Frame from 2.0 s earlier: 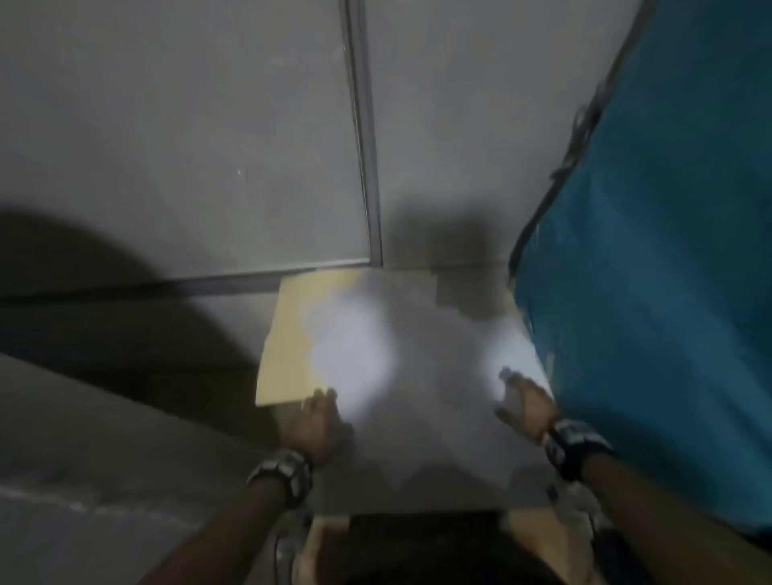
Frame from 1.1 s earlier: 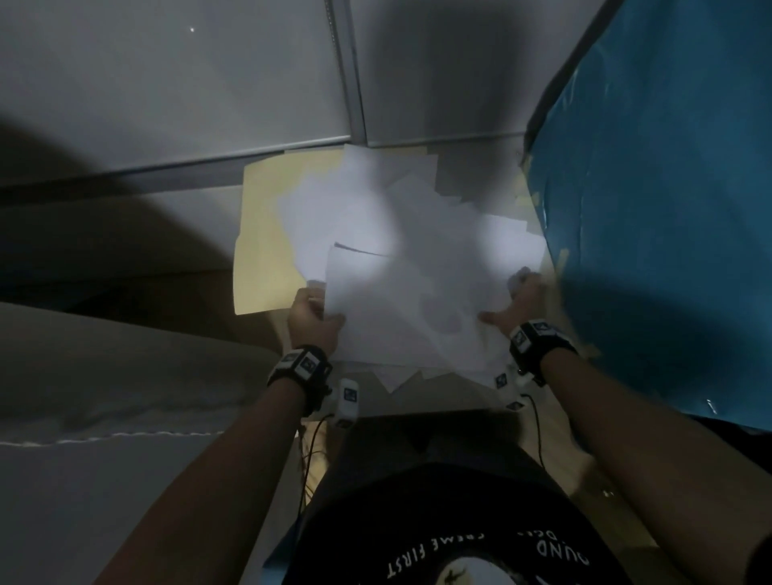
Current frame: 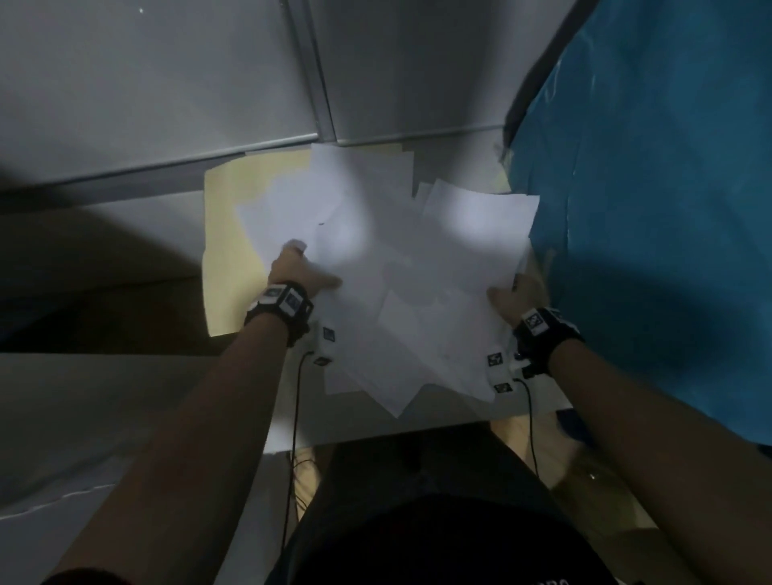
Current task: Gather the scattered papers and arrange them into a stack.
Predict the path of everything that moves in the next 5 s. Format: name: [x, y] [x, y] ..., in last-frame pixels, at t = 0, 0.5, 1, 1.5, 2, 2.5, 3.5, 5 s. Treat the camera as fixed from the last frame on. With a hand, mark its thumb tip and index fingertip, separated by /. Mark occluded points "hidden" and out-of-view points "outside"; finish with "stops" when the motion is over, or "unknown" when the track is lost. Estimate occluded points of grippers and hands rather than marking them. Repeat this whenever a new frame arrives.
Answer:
white paper sheets: [408, 277] [395, 272] [401, 268] [406, 262] [397, 290] [392, 290] [381, 223] [382, 223]
left hand: [340, 281]/[305, 253] [341, 320]/[328, 306] [349, 312]/[328, 293] [349, 303]/[336, 286] [319, 298]/[315, 295] [292, 289]/[286, 297] [356, 266]/[318, 253] [356, 245]/[325, 246]
right hand: [493, 289]/[493, 280] [452, 269]/[463, 252] [457, 239]/[468, 236] [463, 238]/[475, 225] [446, 285]/[459, 263] [454, 263]/[482, 255] [410, 259]/[419, 224] [408, 245]/[423, 220]

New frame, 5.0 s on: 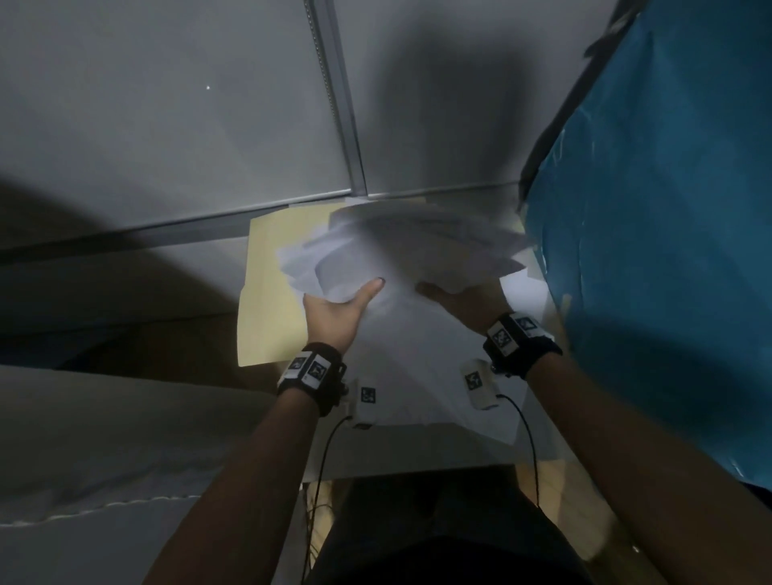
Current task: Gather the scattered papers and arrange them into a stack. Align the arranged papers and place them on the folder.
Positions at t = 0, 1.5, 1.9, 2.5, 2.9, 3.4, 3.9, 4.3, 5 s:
white paper sheets: [404, 265] [380, 267] [408, 332] [427, 292] [429, 289] [403, 323] [402, 325] [413, 274] [371, 283]
left hand: [381, 284]/[353, 285] [365, 297]/[343, 290] [367, 361]/[346, 349] [376, 357]/[351, 338] [369, 355]/[344, 329] [371, 320]/[362, 326] [385, 340]/[374, 326] [389, 281]/[351, 271] [360, 313]/[340, 306]
right hand: [427, 285]/[442, 264] [437, 301]/[460, 277] [470, 325]/[506, 313] [554, 228]/[558, 228] [620, 168]/[643, 185] [446, 330]/[450, 314] [423, 312]/[432, 294] [446, 281]/[459, 242] [448, 293]/[477, 267]

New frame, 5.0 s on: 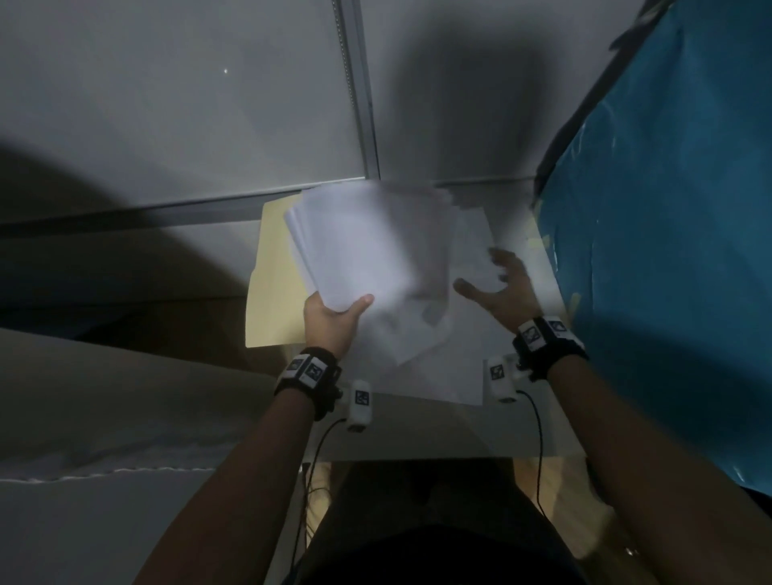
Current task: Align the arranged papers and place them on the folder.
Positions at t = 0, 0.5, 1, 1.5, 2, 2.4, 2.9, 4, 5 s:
white paper sheets: [380, 271] [388, 321] [394, 318] [412, 301] [399, 318] [407, 306] [426, 217] [492, 284] [429, 328]
left hand: [367, 301]/[348, 292] [368, 352]/[346, 344] [368, 353]/[346, 345] [388, 347]/[365, 331] [391, 332]/[374, 325] [389, 336]/[378, 320] [411, 269]/[381, 243] [369, 289]/[308, 302] [398, 345]/[386, 329]
right hand: [456, 284]/[487, 260] [462, 304]/[490, 292] [447, 299]/[465, 295] [567, 197]/[574, 186] [428, 339]/[447, 305] [448, 301]/[457, 286] [462, 260]/[477, 228] [515, 301]/[526, 294] [456, 323]/[482, 310]

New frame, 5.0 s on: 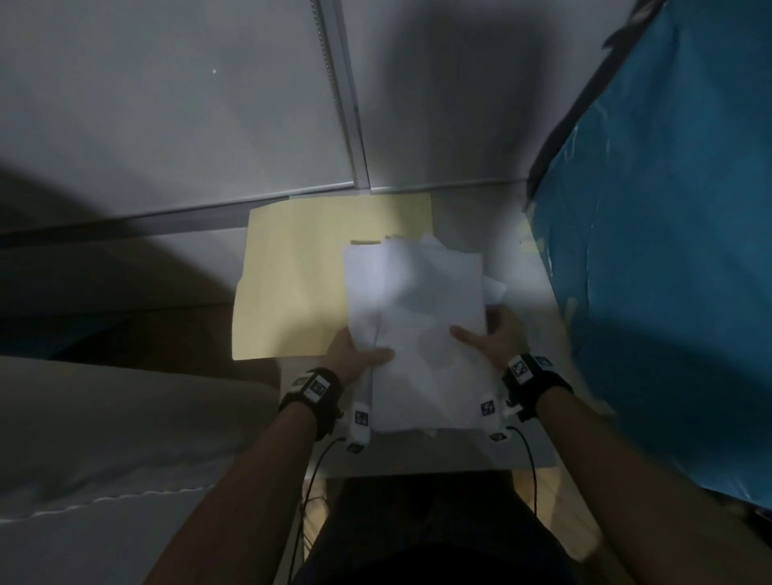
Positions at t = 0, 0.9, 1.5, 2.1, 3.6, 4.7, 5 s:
white paper sheets: [422, 338] [440, 276] [447, 262] [450, 303] [437, 314] [443, 250] [459, 252]
yellow folder: [323, 275] [323, 275] [323, 275] [323, 275] [323, 275] [323, 275] [338, 284]
left hand: [391, 356]/[378, 339] [406, 308]/[379, 310] [418, 307]/[394, 292] [419, 299]/[391, 220] [414, 307]/[385, 259] [372, 330]/[370, 297] [362, 338]/[364, 296]
right hand: [450, 333]/[476, 318] [458, 302]/[486, 259] [455, 290]/[479, 258] [475, 303]/[492, 297] [465, 273]/[468, 263] [457, 273]/[468, 277] [484, 270]/[494, 260]

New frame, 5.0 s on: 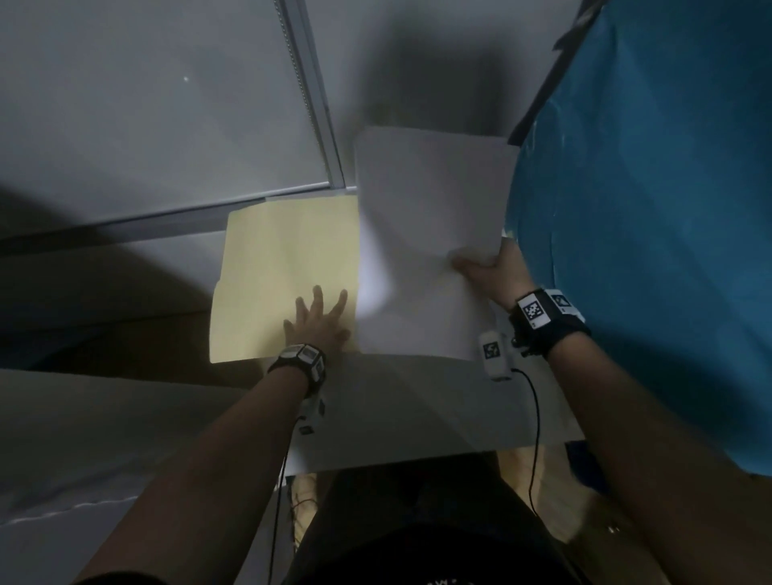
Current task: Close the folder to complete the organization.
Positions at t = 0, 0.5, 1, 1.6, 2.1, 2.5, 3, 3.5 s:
white paper sheets: [432, 244] [442, 261] [442, 297] [436, 314] [438, 313] [481, 258] [435, 264] [372, 235]
yellow folder: [314, 275] [351, 308] [375, 325] [377, 320] [376, 319] [436, 314] [386, 308] [313, 265]
left hand: [344, 334]/[344, 292] [338, 349]/[325, 289] [382, 371]/[358, 313] [333, 354]/[281, 349] [308, 271]/[344, 311] [404, 355]/[393, 322] [362, 352]/[337, 328] [291, 315]/[275, 298]
right hand: [456, 260]/[465, 250] [467, 273]/[472, 251] [459, 304]/[475, 282] [473, 322]/[506, 310] [472, 324]/[507, 299] [502, 268]/[495, 290] [437, 332]/[447, 318] [385, 304]/[380, 291]

